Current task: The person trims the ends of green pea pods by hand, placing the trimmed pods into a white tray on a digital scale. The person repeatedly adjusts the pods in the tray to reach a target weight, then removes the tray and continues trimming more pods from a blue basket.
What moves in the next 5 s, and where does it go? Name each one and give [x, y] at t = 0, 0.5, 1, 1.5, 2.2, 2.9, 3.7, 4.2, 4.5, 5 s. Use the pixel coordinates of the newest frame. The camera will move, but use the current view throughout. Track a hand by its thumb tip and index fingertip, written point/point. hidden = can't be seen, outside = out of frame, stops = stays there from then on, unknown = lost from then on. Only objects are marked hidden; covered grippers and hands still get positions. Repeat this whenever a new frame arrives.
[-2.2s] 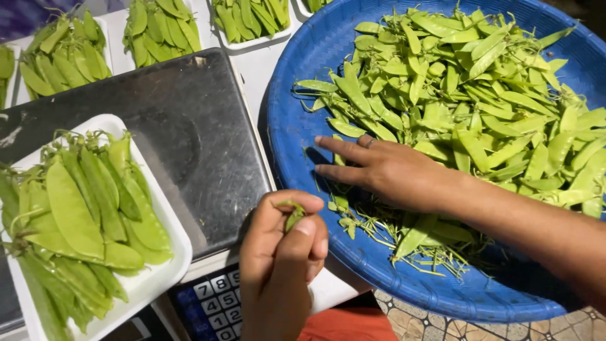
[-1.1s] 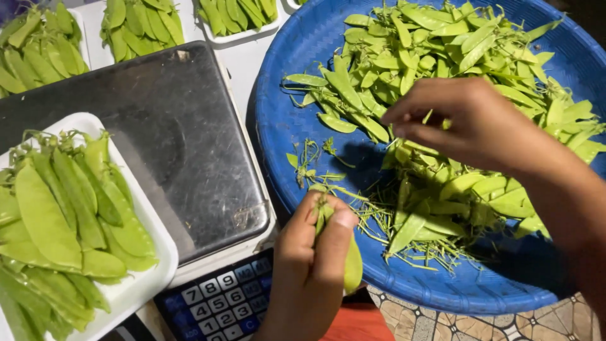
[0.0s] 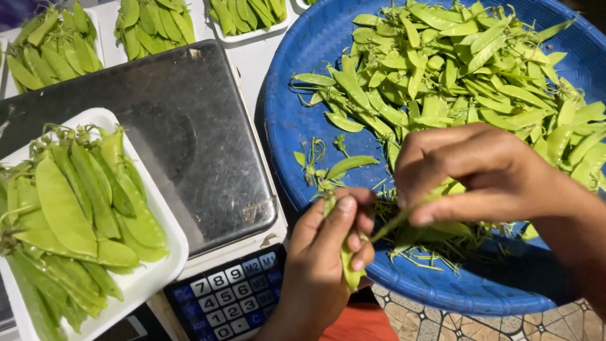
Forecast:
bunch of green pea pods: [341, 239] [330, 237] [299, 217] [371, 244] [343, 248] [324, 213] [327, 225] [324, 215] [346, 215] [307, 243]
small curved pea pod: [351, 165] [351, 165] [370, 195] [390, 226] hidden hidden hidden hidden hidden hidden
slender green pea pod: [396, 222] [344, 220] hidden hidden hidden hidden hidden hidden hidden hidden
green pea pod: hidden hidden hidden hidden hidden [365, 211] [339, 255] hidden hidden hidden
green pea pod: hidden hidden hidden hidden hidden hidden hidden [385, 170] [368, 220] hidden
left hand: [350, 204]/[369, 200] [312, 192]/[336, 209] [321, 201]/[336, 194] [406, 254]/[384, 264] [345, 234]/[371, 255] [355, 206]/[358, 197] [331, 206]/[347, 209] [349, 208]/[351, 205] [385, 217]/[364, 196] [298, 226]/[303, 227]
right hand: [416, 227]/[410, 217] [374, 185]/[358, 157] [398, 151]/[390, 154] [397, 199]/[387, 191] [390, 135]/[391, 131] [387, 218]/[379, 217] [378, 133]/[366, 111] [384, 153]/[379, 155] [375, 207]/[369, 206] [372, 179]/[367, 162]

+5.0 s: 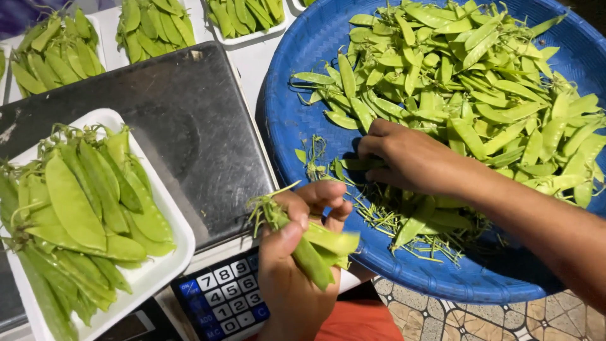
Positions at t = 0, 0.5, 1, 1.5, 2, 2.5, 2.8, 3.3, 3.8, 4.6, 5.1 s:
bunch of green pea pods: [308, 242] [299, 235] [306, 234] [336, 222] [338, 213] [335, 214] [340, 220] [342, 223] [351, 230] [338, 216] [328, 223]
long green pea pod: hidden hidden [386, 125] [387, 209] [381, 202] [407, 184] [385, 216] [360, 245] hidden hidden hidden
left hand: [298, 225]/[304, 226] [325, 225]/[319, 222] [330, 224]/[326, 221] [345, 211]/[350, 189] [357, 206]/[349, 172] [350, 202]/[341, 168] [358, 210]/[349, 178] [365, 207]/[353, 196] [387, 226]/[370, 207] [384, 214]/[371, 211] [358, 214]/[366, 204]
right hand: [371, 178]/[365, 162] [378, 126]/[382, 123] [380, 138]/[369, 131] [393, 221]/[374, 213] [403, 218]/[377, 206] [422, 169]/[423, 149] [392, 173]/[381, 164] [373, 220]/[366, 205] [396, 202]/[377, 195] [401, 173]/[386, 164] [375, 165]/[374, 161]

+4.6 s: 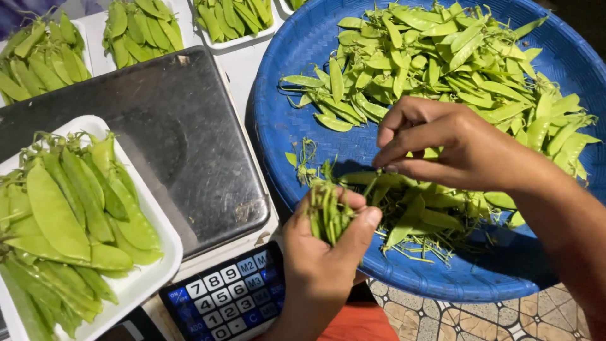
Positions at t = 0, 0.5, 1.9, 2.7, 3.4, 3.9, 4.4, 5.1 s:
bunch of green pea pods: [329, 216] [319, 223] [330, 226] [343, 238] [341, 234] [337, 233] [336, 235] [331, 228]
left hand: [374, 213]/[361, 210] [348, 213]/[356, 203] [364, 218]/[349, 212] [378, 231]/[364, 207] [353, 216]/[349, 188] [358, 217]/[349, 186] [357, 219]/[345, 191] [356, 221]/[340, 199]
right hand: [390, 172]/[375, 163] [364, 164]/[364, 160] [404, 201]/[392, 200] [412, 139]/[403, 141] [398, 153]/[401, 138] [403, 153]/[395, 155] [388, 181]/[389, 169] [393, 203]/[363, 202]

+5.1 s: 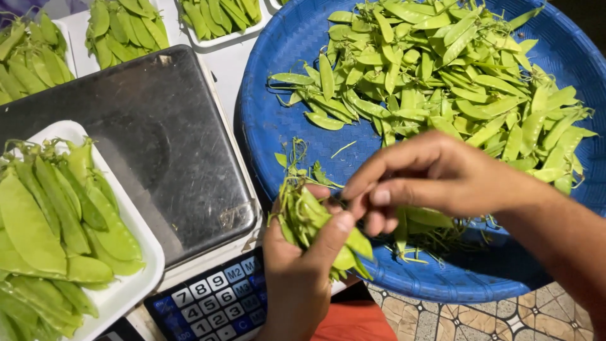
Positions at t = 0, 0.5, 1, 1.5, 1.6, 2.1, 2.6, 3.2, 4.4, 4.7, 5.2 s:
bunch of green pea pods: [320, 227] [313, 233] [321, 230] [319, 221] [318, 220] [326, 225] [340, 225] [328, 240] [316, 245] [315, 245] [322, 232]
broad green pea pod: hidden hidden hidden hidden hidden hidden hidden hidden hidden [391, 147] [396, 165]
left hand: [345, 220]/[329, 197] [327, 216]/[314, 192] [349, 218]/[329, 195] [352, 210]/[337, 191] [360, 219]/[333, 195] [362, 223]/[345, 203] [394, 240]/[367, 200] [348, 221]/[341, 207] [327, 232]/[309, 214] [328, 226]/[311, 208] [361, 223]/[334, 202]
right hand: [380, 202]/[350, 201] [377, 190]/[375, 186] [379, 183]/[336, 138] [368, 224]/[328, 189] [369, 220]/[333, 188] [378, 213]/[370, 215] [375, 215]/[371, 217] [394, 215]/[399, 220] [392, 189]/[395, 191] [388, 128]/[389, 133] [424, 136]/[420, 132]

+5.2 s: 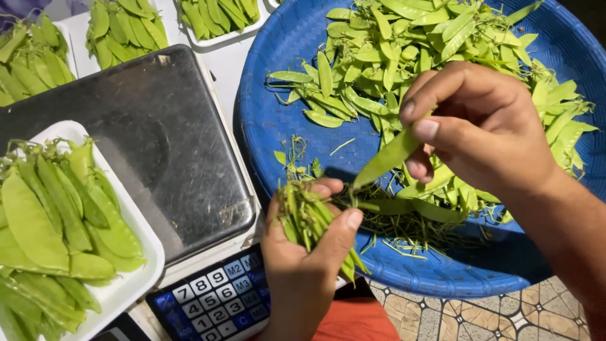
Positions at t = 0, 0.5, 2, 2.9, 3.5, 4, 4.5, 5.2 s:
bunch of green pea pods: [317, 225] [336, 230] [337, 221] [333, 233] [327, 236] [321, 223] [332, 238] [329, 225]
broad green pea pod: [388, 157] [379, 172] hidden hidden hidden hidden hidden hidden
green pea pod: hidden hidden hidden [371, 167] [371, 166] [370, 189] [335, 207] hidden
left hand: [356, 216]/[330, 196] [369, 220]/[354, 203] [373, 214]/[347, 173] [348, 204]/[333, 187] [342, 219]/[329, 196] [347, 211]/[337, 202] [343, 228]/[348, 205] [348, 213]/[346, 205]
right hand: [416, 128]/[411, 124] [399, 145]/[375, 134] [370, 200]/[365, 193] [400, 151]/[408, 139] [383, 181]/[379, 172] [372, 215]/[366, 216] [408, 199]/[374, 164] [386, 188]/[379, 194]

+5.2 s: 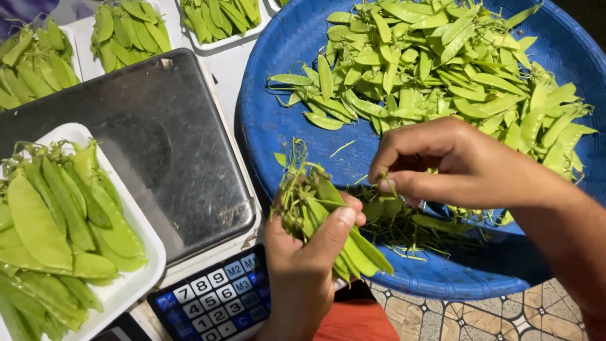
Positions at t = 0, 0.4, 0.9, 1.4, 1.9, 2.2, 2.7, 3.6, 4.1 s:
bunch of green pea pods: [329, 223] [345, 224] [344, 227] [339, 223] [367, 235] [372, 241] [360, 234] [310, 249] [237, 288]
long stemmed pea pod: hidden hidden hidden hidden [381, 208] [401, 178] [397, 232] hidden hidden
left hand: [349, 210]/[346, 202] [382, 221]/[354, 202] [361, 216]/[350, 203] [367, 211]/[352, 191] [402, 230]/[389, 179] [409, 246]/[392, 220] [377, 214]/[361, 179] [308, 221]/[297, 189] [254, 290]/[234, 222]
right hand: [386, 186]/[379, 191] [382, 188]/[405, 204] [389, 158]/[371, 159] [370, 201]/[354, 200] [373, 192]/[370, 189] [416, 130]/[413, 129] [392, 200]/[404, 201] [444, 307]/[389, 236] [270, 340]/[269, 217]

